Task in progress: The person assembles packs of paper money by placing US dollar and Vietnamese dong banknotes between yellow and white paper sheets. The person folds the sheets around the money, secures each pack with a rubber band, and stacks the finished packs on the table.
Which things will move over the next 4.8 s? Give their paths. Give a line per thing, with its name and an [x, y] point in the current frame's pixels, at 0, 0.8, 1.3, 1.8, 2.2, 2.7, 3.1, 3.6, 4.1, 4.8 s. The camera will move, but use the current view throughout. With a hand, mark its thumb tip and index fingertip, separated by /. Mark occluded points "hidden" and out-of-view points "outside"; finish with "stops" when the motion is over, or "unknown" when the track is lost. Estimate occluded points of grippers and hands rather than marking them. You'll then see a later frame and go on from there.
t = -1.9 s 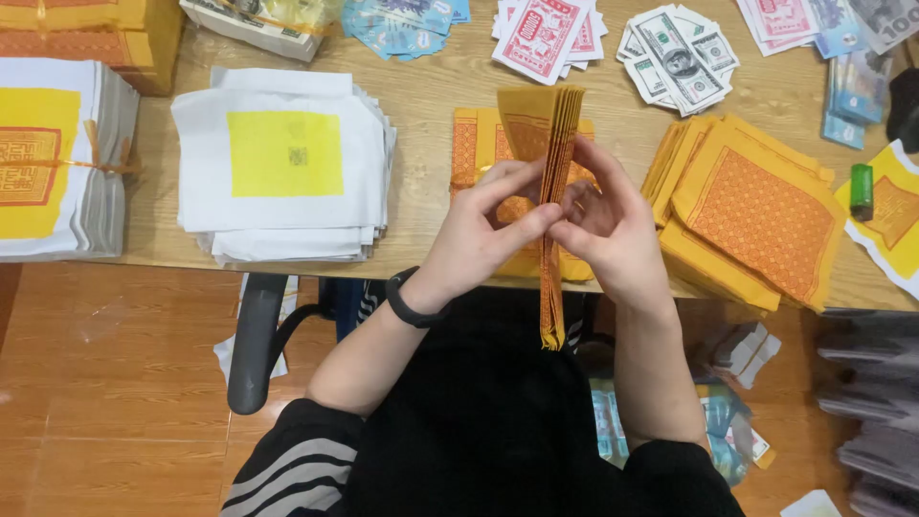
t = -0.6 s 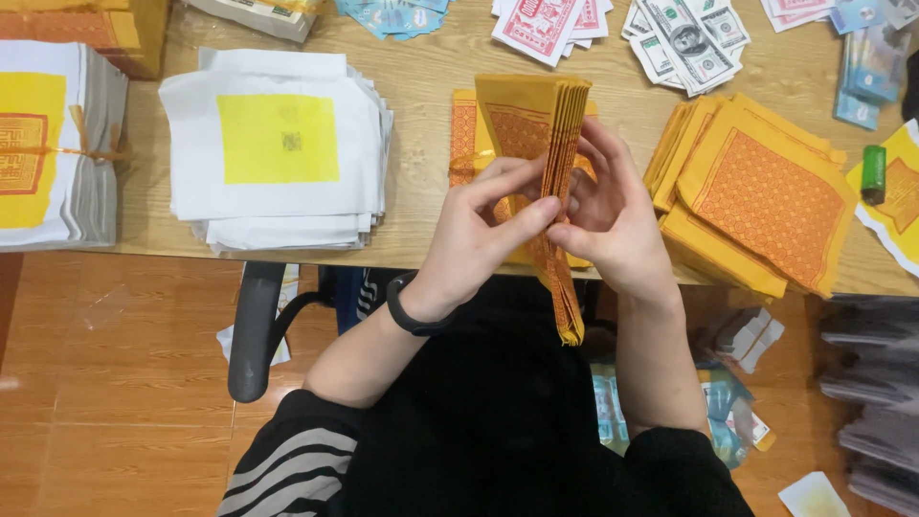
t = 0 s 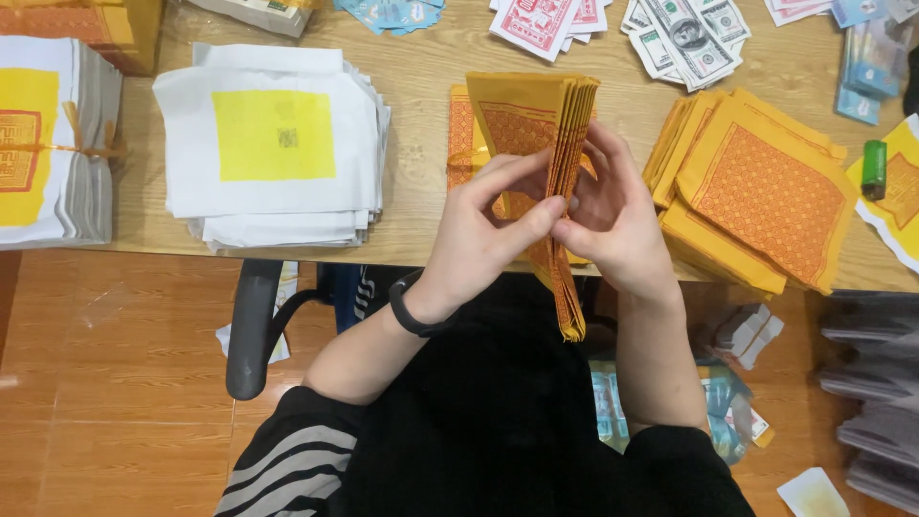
bunch of yellow patterned paper sheets: [547, 169] [558, 170] [507, 184] [482, 193] [511, 193] [802, 158] [792, 192] [784, 185] [775, 188] [775, 188]
thin batch of yellow patterned sheets: hidden hidden [750, 186] [780, 200] [772, 196] [754, 231] [739, 261] stops
bunch of yellow patterned paper sheets: [484, 155] [484, 155] [484, 155] [484, 155] [484, 155] [484, 155] [484, 155] [484, 155] [484, 155] [530, 172]
left hand: [561, 203]/[550, 145] [564, 203]/[570, 180] [460, 146]/[461, 139] [434, 145]/[434, 147] [467, 142]/[470, 150] [830, 257]/[834, 238] [739, 199]/[744, 190] [690, 210]/[723, 196] [507, 272]/[519, 208] [462, 222]/[445, 192]
right hand: [548, 228]/[585, 122] [566, 206]/[595, 138] [869, 166]/[909, 87] [852, 194]/[868, 165] [850, 198]/[866, 181] [901, 155]/[886, 124] [855, 213]/[874, 179] [861, 208]/[902, 197] [598, 251]/[603, 218] [550, 282]/[575, 233]

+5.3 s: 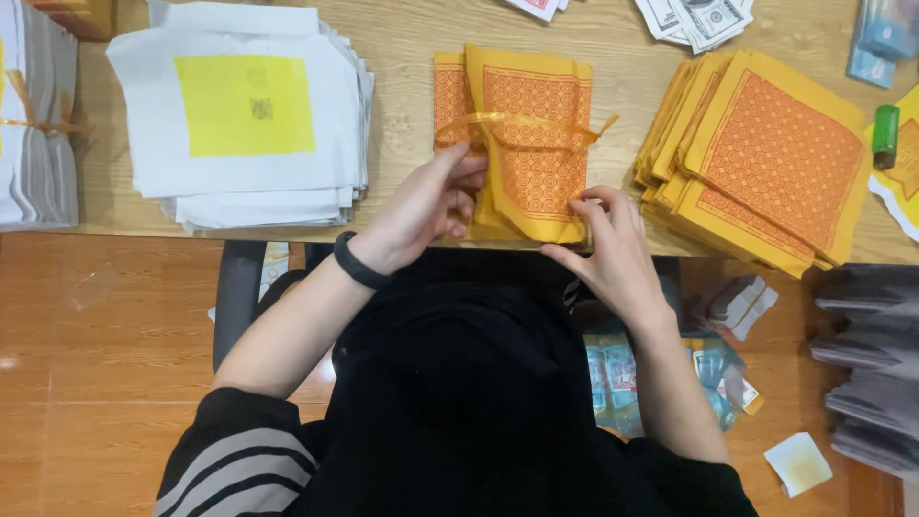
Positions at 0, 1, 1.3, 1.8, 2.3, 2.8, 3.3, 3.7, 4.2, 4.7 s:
bunch of yellow patterned paper sheets: [528, 146] [526, 228] [542, 278] [620, 155] [572, 153] [574, 159] [576, 156] [577, 158] [570, 159] [506, 139]
left hand: [466, 144]/[490, 164] [490, 237]/[493, 192] [480, 287]/[485, 238] [595, 218]/[588, 127] [577, 224]/[558, 125] [560, 211]/[555, 131] [562, 213]/[553, 129] [561, 214]/[556, 131] [560, 210]/[552, 133] [474, 133]/[461, 164]
right hand: [545, 252]/[571, 201] [580, 276]/[581, 270] [593, 271]/[579, 260] [612, 185]/[601, 136] [562, 175]/[585, 132] [576, 179]/[581, 133] [581, 179]/[580, 132] [581, 185]/[581, 128] [569, 177]/[577, 138] [895, 156]/[907, 142]

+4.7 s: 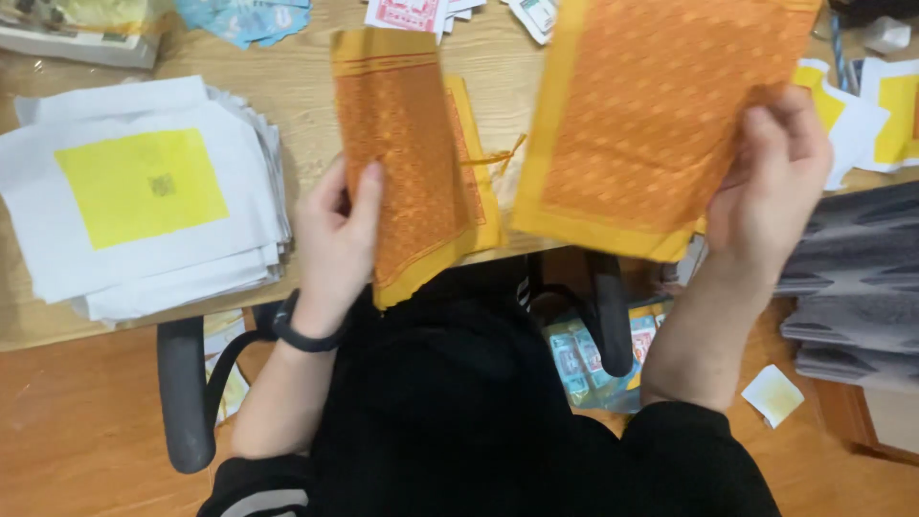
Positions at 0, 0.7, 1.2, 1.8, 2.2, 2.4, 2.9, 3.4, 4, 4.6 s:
bunch of yellow patterned paper sheets: [405, 169] [391, 169] [478, 83] [721, 120] [687, 121] [679, 127] stops
thin batch of yellow patterned sheets: [653, 112] [684, 136] [667, 204] stops
bunch of yellow patterned paper sheets: [474, 172] [474, 172] [474, 172] [474, 172] [474, 172] [474, 172] [474, 172] [393, 186] [403, 181] [380, 180]
orange plastic ribbon tie: [491, 158] [491, 158] [491, 158] [491, 158] [491, 158] [491, 158] [491, 158] [491, 158] [465, 142] [515, 226]
left hand: [375, 169]/[370, 201] [365, 160]/[376, 158] [465, 143]/[477, 117] [657, 150]/[672, 131] [611, 153]/[632, 139] [554, 238]/[563, 215] [378, 241]/[358, 199] [390, 197]/[361, 154] [371, 216]/[380, 153] [387, 195]/[371, 136]
right hand: [749, 116]/[755, 103] [745, 131]/[742, 109] [814, 94]/[776, 97] [782, 120]/[795, 87] [752, 104]/[780, 93] [814, 103]/[821, 89] [465, 229]/[467, 195] [447, 244]/[448, 201] [503, 43]/[485, 3] [536, 164]/[496, 145]

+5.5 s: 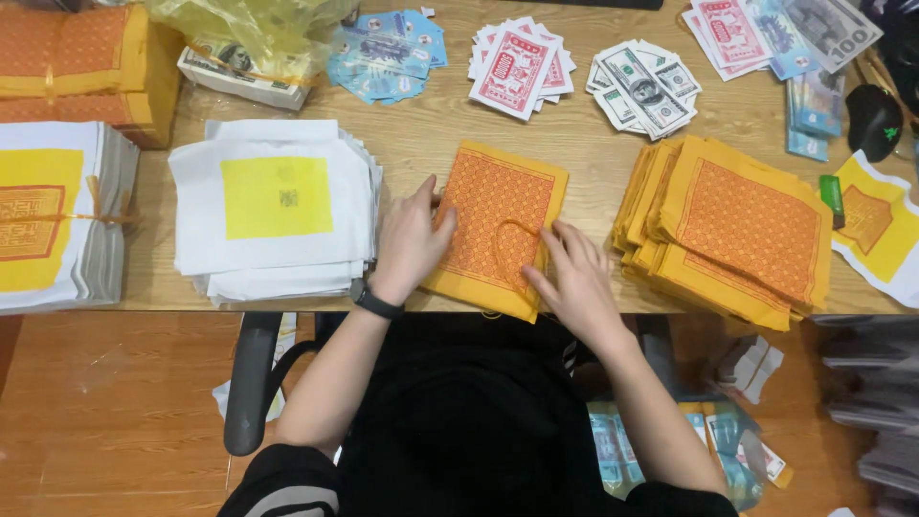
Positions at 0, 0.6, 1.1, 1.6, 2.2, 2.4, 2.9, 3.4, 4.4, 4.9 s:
bunch of yellow patterned paper sheets: [497, 230] [506, 227] [522, 238] [513, 229] [547, 274] [517, 351] [489, 254] [502, 197] [542, 235] [537, 232]
orange plastic ribbon tie: [514, 253] [515, 264] [546, 275] outside outside stops
left hand: [455, 209]/[434, 176] [483, 191]/[479, 172] [493, 214]/[507, 193] [464, 210]/[463, 202] [505, 259]/[531, 265] [482, 314]/[488, 307] [443, 242]/[465, 205] [489, 246]/[474, 210] [536, 270]/[544, 215] [538, 272]/[537, 216]
right hand: [524, 263]/[541, 231] [545, 256]/[543, 248] [568, 255]/[564, 247] outside [716, 235]/[657, 231] [568, 263]/[511, 255] [569, 246]/[603, 185] [529, 286]/[526, 235] [539, 250]/[549, 189] [544, 253]/[554, 188]

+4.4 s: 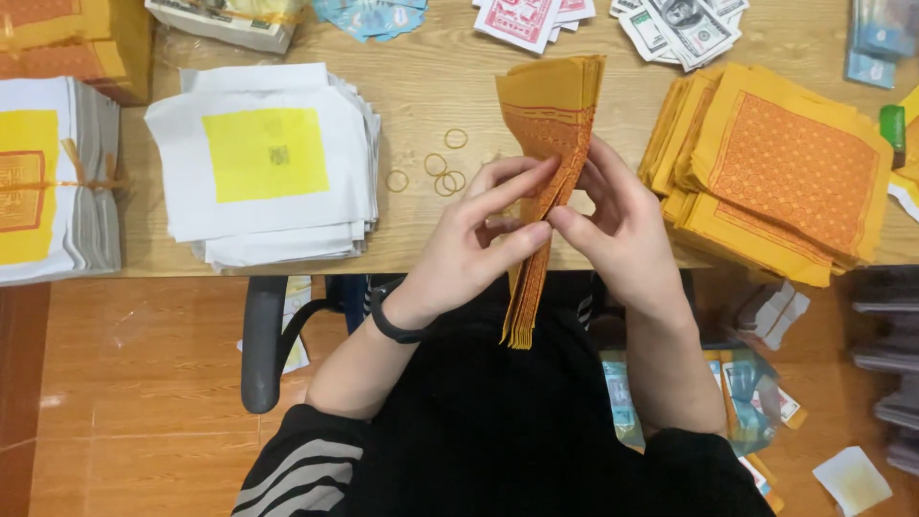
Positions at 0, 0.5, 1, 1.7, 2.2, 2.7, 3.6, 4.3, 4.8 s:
bunch of yellow patterned paper sheets: [553, 187] [546, 185] [545, 186] [548, 185] [543, 182] [544, 182] [551, 167] [516, 199] [504, 166]
thin batch of yellow patterned sheets: hidden hidden hidden hidden hidden hidden hidden [759, 162] [810, 174]
left hand: [545, 230]/[554, 165] [547, 232]/[547, 167] [540, 224]/[549, 176] [554, 232]/[551, 173] [550, 230]/[544, 162] [543, 226]/[544, 162] [565, 227]/[568, 167] [482, 178]/[478, 115] [466, 137]/[453, 69]
right hand: [549, 207]/[561, 133] [554, 209]/[567, 132] [565, 210]/[570, 139] [569, 203]/[563, 139] [558, 208]/[561, 143] [556, 212]/[562, 143] [579, 194]/[579, 138] [847, 158]/[843, 135] [876, 179]/[863, 191]

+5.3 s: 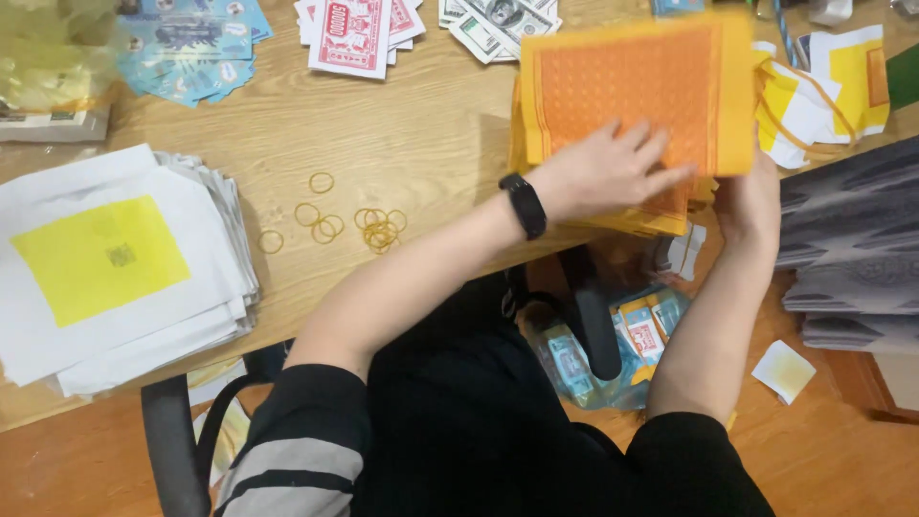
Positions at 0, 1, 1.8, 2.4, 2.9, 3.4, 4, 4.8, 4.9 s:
bunch of yellow patterned paper sheets: [639, 101] [567, 134] [613, 100] [552, 117] [500, 132] [424, 136] [441, 168] [386, 199] [394, 208]
white paper sheet with yellow square: [101, 260] [101, 260] [101, 260] [101, 260] [96, 257] [73, 229] [382, 197] [388, 199] [397, 210]
left hand: [648, 174]/[693, 165] [248, 301]/[234, 255] [70, 306]/[86, 279] [129, 339]/[117, 303] [112, 310]/[108, 270] outside [342, 210]/[324, 186] [323, 149]/[256, 96] [322, 138]/[300, 98]
right hand: [747, 133]/[715, 122] [564, 163]/[555, 147] [647, 151]/[629, 124] unknown

